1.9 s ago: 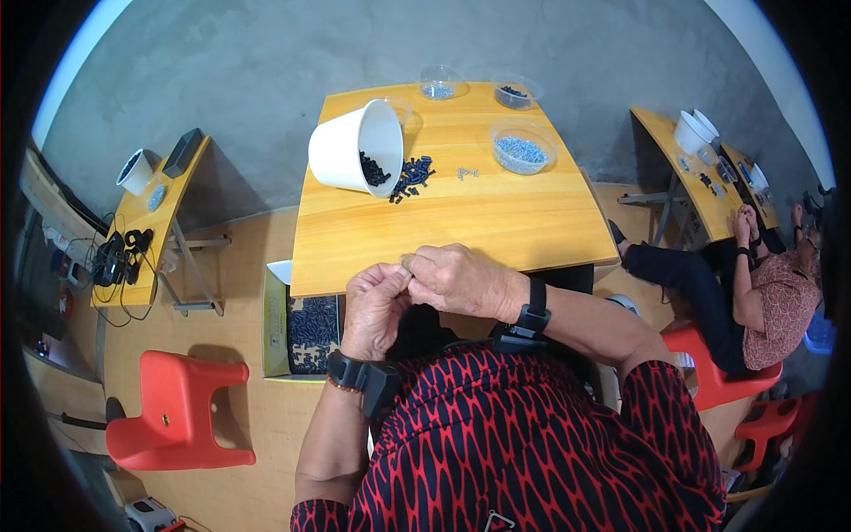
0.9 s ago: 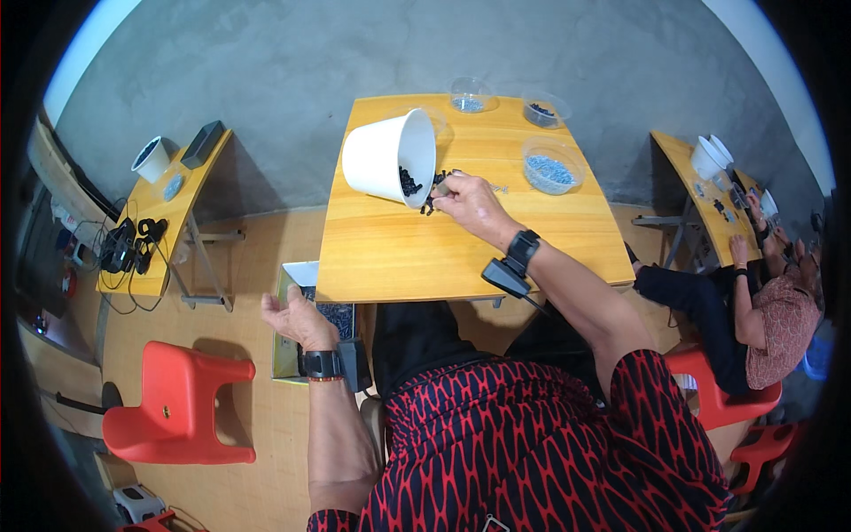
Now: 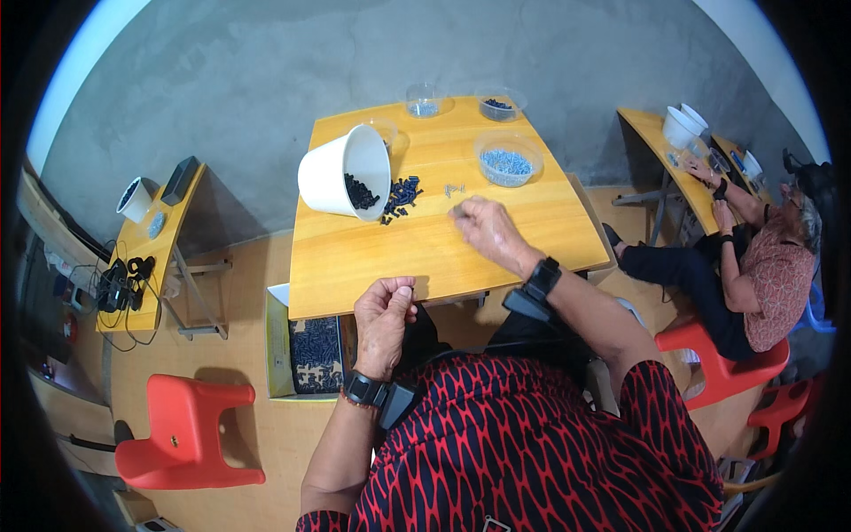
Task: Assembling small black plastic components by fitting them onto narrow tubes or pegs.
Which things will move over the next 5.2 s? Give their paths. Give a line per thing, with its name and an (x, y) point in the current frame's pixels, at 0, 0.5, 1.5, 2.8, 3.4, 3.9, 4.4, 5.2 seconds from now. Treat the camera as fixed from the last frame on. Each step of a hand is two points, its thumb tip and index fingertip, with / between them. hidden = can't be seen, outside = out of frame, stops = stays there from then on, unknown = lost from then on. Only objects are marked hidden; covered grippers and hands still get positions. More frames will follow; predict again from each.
small black plastic part: hidden hidden (404, 281) (408, 284) (409, 286) (345, 272) (352, 270) (403, 280)
left hand: (409, 286)/(411, 285) (396, 283)/(399, 280) (405, 285)/(400, 281) (403, 290)/(403, 287) (401, 289)/(401, 287) (345, 278)/(343, 273) (353, 276)/(351, 271) (401, 285)/(402, 279)
right hand: (459, 222)/(453, 218) (462, 202)/(461, 203) (424, 262)/(423, 260) (413, 280)/(414, 276) (419, 293)/(419, 288) (418, 220)/(412, 216) (408, 222)/(406, 218) (412, 267)/(406, 268)

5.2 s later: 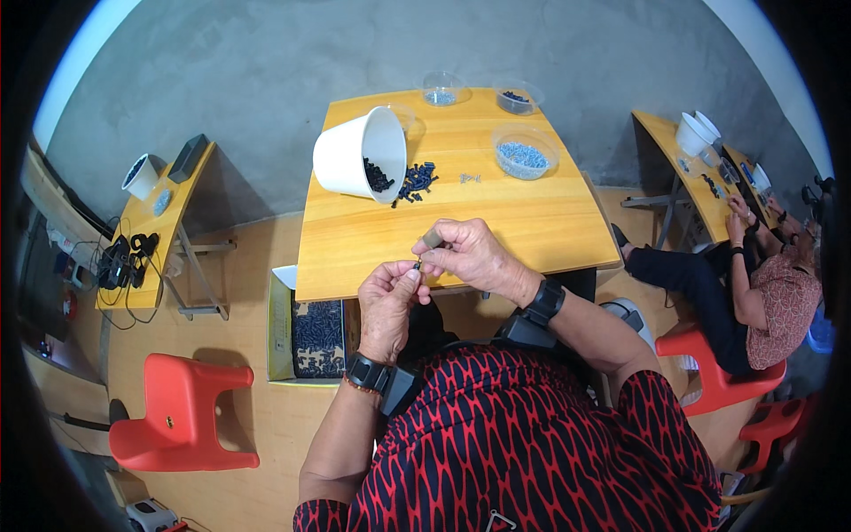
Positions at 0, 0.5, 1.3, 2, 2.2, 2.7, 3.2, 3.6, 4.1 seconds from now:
left hand: (414, 271)/(415, 265) (415, 271)/(416, 267) (412, 273)/(414, 270) (409, 271)/(418, 273) (408, 273)/(415, 276) (390, 267)/(392, 272) (272, 303)/(270, 306) (285, 287)/(267, 289) (389, 255)/(367, 225)
right hand: (427, 254)/(421, 254) (426, 257)/(419, 253) (423, 274)/(417, 266) (425, 281)/(429, 269) (420, 283)/(428, 272) (416, 282)/(419, 268) (412, 198)/(412, 188) (423, 200)/(428, 199) (449, 198)/(438, 187)

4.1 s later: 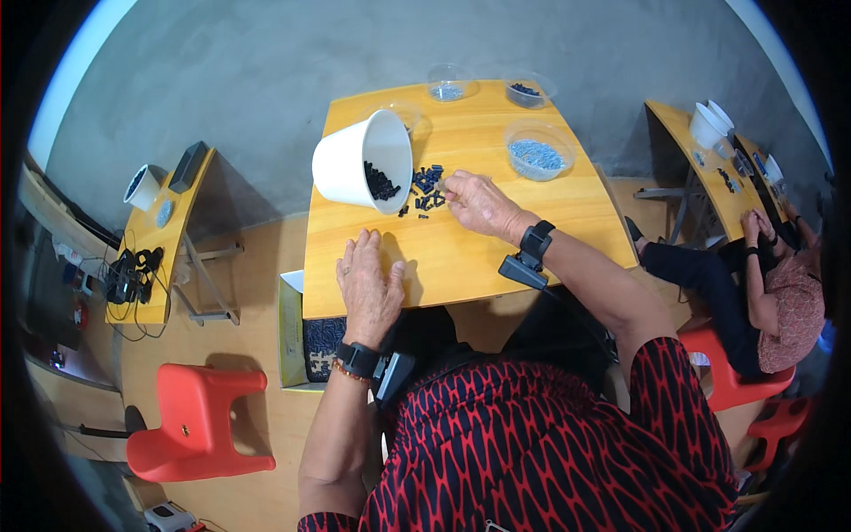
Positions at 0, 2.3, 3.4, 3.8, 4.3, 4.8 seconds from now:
pile of black plastic parts: (428, 188) (428, 188) (425, 211) (425, 220) (425, 225) (432, 217)
left hand: (394, 266)/(370, 235) (392, 243)/(374, 244) (421, 267)/(404, 229) (420, 268)/(407, 231) stops
right hand: (454, 202)/(443, 191) (465, 188)/(453, 179) (454, 219)/(426, 196) (456, 227)/(424, 204) (445, 224)/(415, 209) (458, 211)/(436, 198)

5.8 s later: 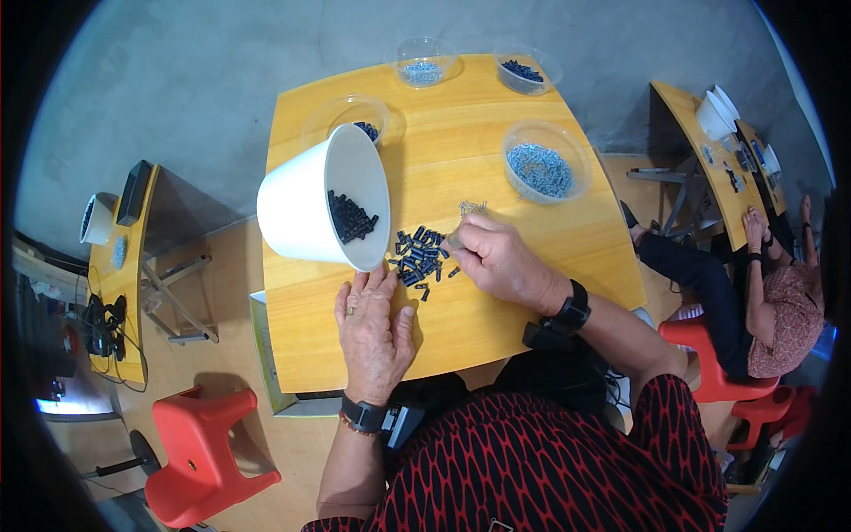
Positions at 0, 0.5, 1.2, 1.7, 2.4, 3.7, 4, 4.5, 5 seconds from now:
right hand: (459, 251)/(455, 245) (454, 258)/(462, 256) (454, 260)/(463, 255) (463, 270)/(467, 265) (489, 246)/(491, 242) (462, 253)/(470, 251) (443, 298)/(442, 293) stops

